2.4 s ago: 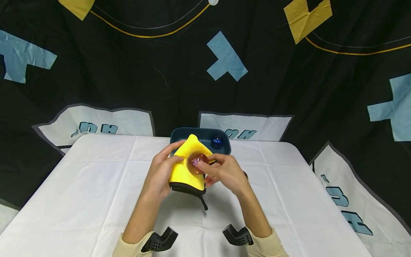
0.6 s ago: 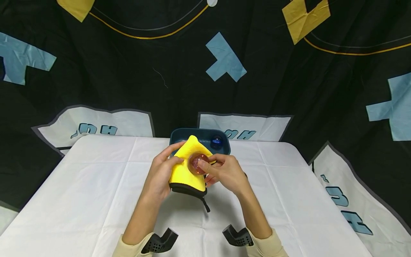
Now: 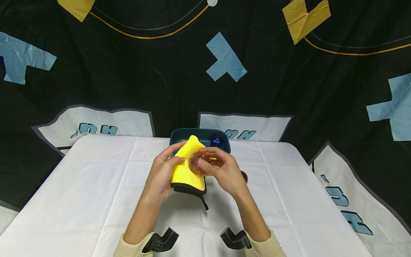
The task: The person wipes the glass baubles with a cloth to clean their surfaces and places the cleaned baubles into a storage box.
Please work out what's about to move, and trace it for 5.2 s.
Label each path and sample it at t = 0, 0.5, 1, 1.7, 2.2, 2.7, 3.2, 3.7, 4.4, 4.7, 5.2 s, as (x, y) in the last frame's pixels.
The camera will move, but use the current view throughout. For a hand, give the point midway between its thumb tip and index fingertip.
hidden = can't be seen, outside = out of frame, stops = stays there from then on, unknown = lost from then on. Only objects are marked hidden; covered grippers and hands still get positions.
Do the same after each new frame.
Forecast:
yellow cleaning cloth: (186, 168) (187, 168) (187, 167) (186, 166) (178, 161) (167, 158) stops
purple glass bauble: (199, 163) (199, 163) (199, 162) (200, 163) (205, 159) (214, 134) (201, 128) (198, 137) (198, 144) (197, 143) (202, 141)
left hand: (186, 150) (186, 150) (186, 150) (185, 149) (171, 146) (156, 142) (151, 141) (153, 141) stops
right hand: (200, 157) (201, 163) (203, 162) (201, 161) (206, 155) (215, 130) (203, 126) (199, 136) (199, 141) (199, 138) (213, 136)

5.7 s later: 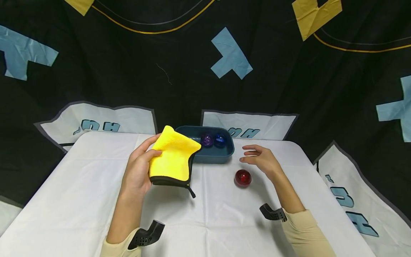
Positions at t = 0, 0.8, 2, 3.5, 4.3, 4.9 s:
yellow cleaning cloth: (173, 157) (173, 157) (183, 160) (187, 166) stops
red glass bauble: (242, 178) (243, 179) (220, 159) (200, 163) stops
left hand: (162, 142) (163, 142) (175, 145) (186, 148) stops
right hand: (242, 153) (243, 174) (219, 157) (199, 157) (198, 160) (201, 158)

